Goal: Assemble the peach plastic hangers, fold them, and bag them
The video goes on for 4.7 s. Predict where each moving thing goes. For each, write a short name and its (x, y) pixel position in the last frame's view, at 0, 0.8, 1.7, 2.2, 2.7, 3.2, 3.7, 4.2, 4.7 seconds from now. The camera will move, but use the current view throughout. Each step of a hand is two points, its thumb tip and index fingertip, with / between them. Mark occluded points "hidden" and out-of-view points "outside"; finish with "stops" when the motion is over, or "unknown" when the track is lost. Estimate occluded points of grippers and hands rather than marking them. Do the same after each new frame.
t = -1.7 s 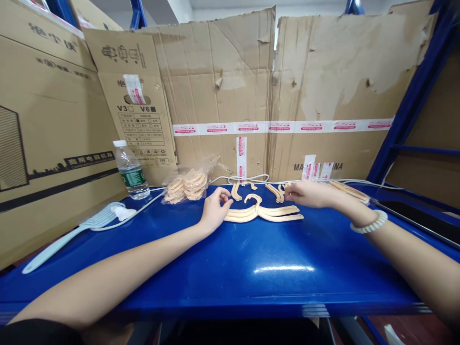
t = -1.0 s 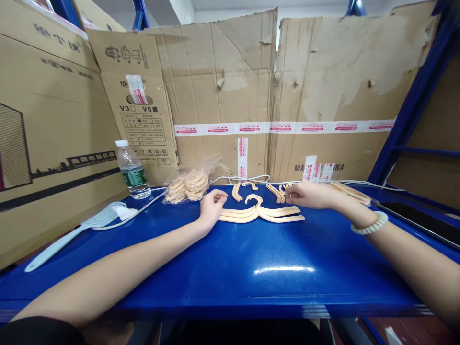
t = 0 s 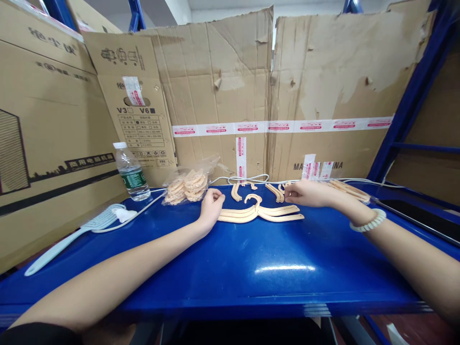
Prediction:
peach hanger hook: (253, 186) (253, 186) (253, 186) (253, 186) (252, 186) (253, 184) (256, 188) (266, 186) (272, 178)
left hand: (223, 196)/(221, 195) (225, 197)/(223, 196) (226, 204)/(233, 199) (230, 202)/(238, 198) (229, 202)/(238, 199) (225, 204)/(230, 203) (233, 194)/(236, 192) (246, 197)/(247, 201) (252, 210)/(243, 204)
right hand: (287, 199)/(289, 203) (288, 199)/(289, 203) (285, 199)/(286, 202) (271, 189)/(267, 190) (256, 189)/(250, 191) (257, 185)/(257, 185) (268, 186)/(266, 187) (269, 185)/(264, 187) (265, 198)/(268, 195)

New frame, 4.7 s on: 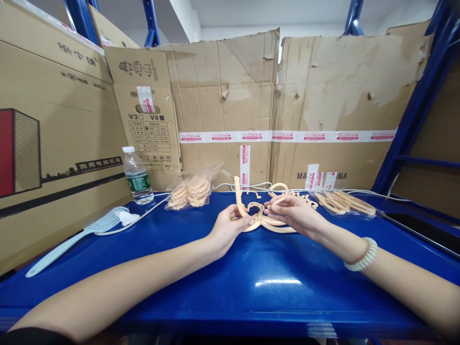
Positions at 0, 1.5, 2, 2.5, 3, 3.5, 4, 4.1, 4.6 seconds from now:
peach hanger arm: (239, 203) (238, 219) (238, 218) (238, 218) (238, 215) stops
peach hanger hook: (277, 188) (269, 205) (270, 205) (271, 207) (269, 206) (262, 204) stops
left hand: (256, 218)/(247, 212) (264, 232)/(252, 227) (266, 232)/(252, 228) (265, 231)/(251, 228) (265, 229)/(252, 225) (264, 228)/(255, 225) stops
right hand: (270, 207)/(273, 204) (258, 223)/(264, 223) (259, 225)/(266, 223) (261, 227)/(265, 224) (259, 225)/(263, 224) (259, 216)/(260, 217) (281, 209)/(277, 209) (280, 209)/(277, 211) (281, 188)/(279, 190)

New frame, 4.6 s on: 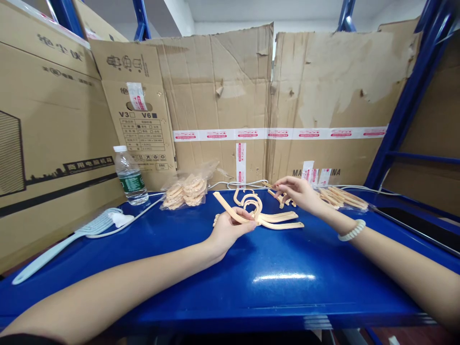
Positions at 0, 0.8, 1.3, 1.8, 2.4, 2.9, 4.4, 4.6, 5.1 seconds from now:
peach hanger arm: (231, 212) (229, 211) (230, 211) (231, 210) (230, 210) (230, 206) (240, 234) (240, 234) (239, 228)
peach hanger hook: (256, 200) (251, 202) (251, 202) (252, 204) (249, 199) (244, 194) (256, 207) (256, 207) (254, 202)
peach hanger arm: (279, 193) (275, 195) (270, 198) (271, 198) (270, 200) (274, 198) (277, 233) (277, 233) (275, 227)
left hand: (258, 225)/(251, 220) (257, 223)/(242, 214) (258, 224)/(243, 216) (259, 225)/(244, 215) (257, 223)/(242, 214) (254, 215)/(241, 210) (222, 233)/(226, 232) (222, 233)/(225, 233) (221, 226)/(221, 227)
right hand: (277, 186)/(274, 188) (263, 214)/(265, 205) (261, 222)/(260, 209) (262, 225)/(262, 213) (259, 228)/(259, 216) (259, 216)/(263, 207) (292, 235)/(294, 230) (291, 235)/(293, 231) (291, 228)/(293, 226)

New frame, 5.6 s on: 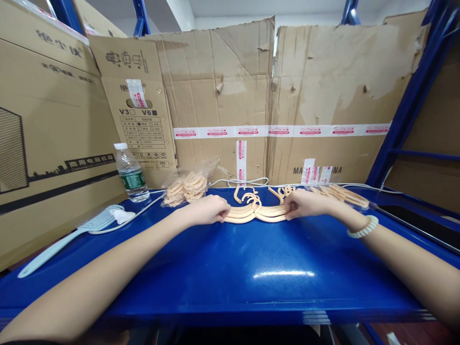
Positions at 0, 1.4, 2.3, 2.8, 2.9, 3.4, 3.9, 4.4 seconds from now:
left hand: (222, 219)/(221, 220) (225, 219)/(228, 210) (224, 217)/(228, 211) (222, 205)/(226, 204) (220, 203)/(224, 204) (217, 200)/(222, 203) stops
right hand: (288, 218)/(292, 216) (287, 219)/(278, 205) (287, 218)/(281, 208) (288, 201)/(287, 199) (288, 200)/(287, 199) (289, 199)/(288, 200) (289, 200)/(287, 200) (287, 198)/(284, 198)

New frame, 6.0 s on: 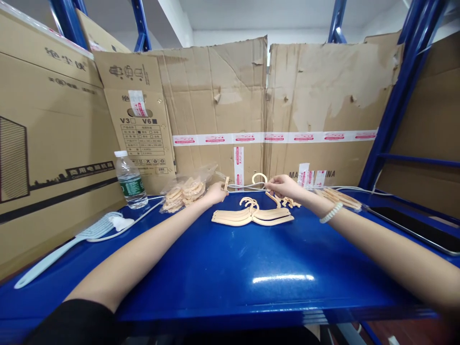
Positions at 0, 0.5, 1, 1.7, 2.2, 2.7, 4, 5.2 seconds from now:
peach hanger arm: (226, 187) (229, 208) (233, 212) (233, 219) (235, 220) (235, 220) (231, 213) (228, 214)
peach hanger hook: (259, 177) (265, 195) (258, 200) (256, 202) (260, 205) (262, 204) (255, 203) (245, 203)
left hand: (228, 193)/(230, 187) (241, 213)/(235, 209) (242, 218)/(238, 213) (246, 223)/(240, 220) (249, 227)/(243, 224) (250, 226)/(243, 223) (256, 227)/(251, 224) (251, 225)/(244, 222)
right hand: (264, 185)/(267, 190) (255, 214)/(257, 213) (254, 217)/(256, 216) (254, 221)/(258, 220) (252, 226)/(259, 223) (254, 224)/(259, 220) (250, 223)/(252, 222) (273, 185)/(273, 185)

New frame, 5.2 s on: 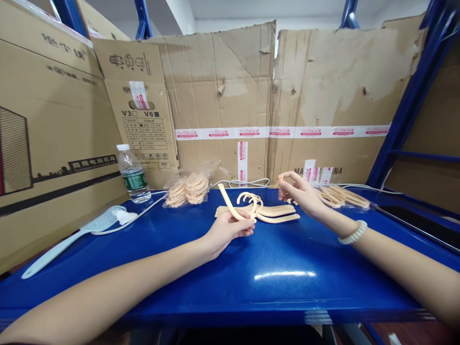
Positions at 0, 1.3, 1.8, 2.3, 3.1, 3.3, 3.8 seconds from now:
peach hanger arm: (232, 210) (231, 212) (234, 208) (234, 207) (238, 227) (246, 228) (245, 221)
peach hanger hook: (250, 198) (243, 210) (247, 206) (251, 199) (250, 208) (251, 208) (254, 201)
peach hanger arm: (282, 186) (262, 200) (262, 203) (265, 199) (275, 227) (276, 228) (274, 221)
left hand: (256, 221)/(248, 218) (259, 230)/(253, 226) (259, 230)/(258, 224) (257, 223)/(255, 221) (227, 206)/(226, 197) (243, 228)/(247, 230) (246, 233)/(249, 227)
right hand: (278, 181)/(279, 181) (257, 220)/(254, 211) (257, 229)/(256, 217) (254, 224)/(260, 216) (287, 228)/(287, 224) (289, 231)/(290, 227) (290, 221)/(291, 219)

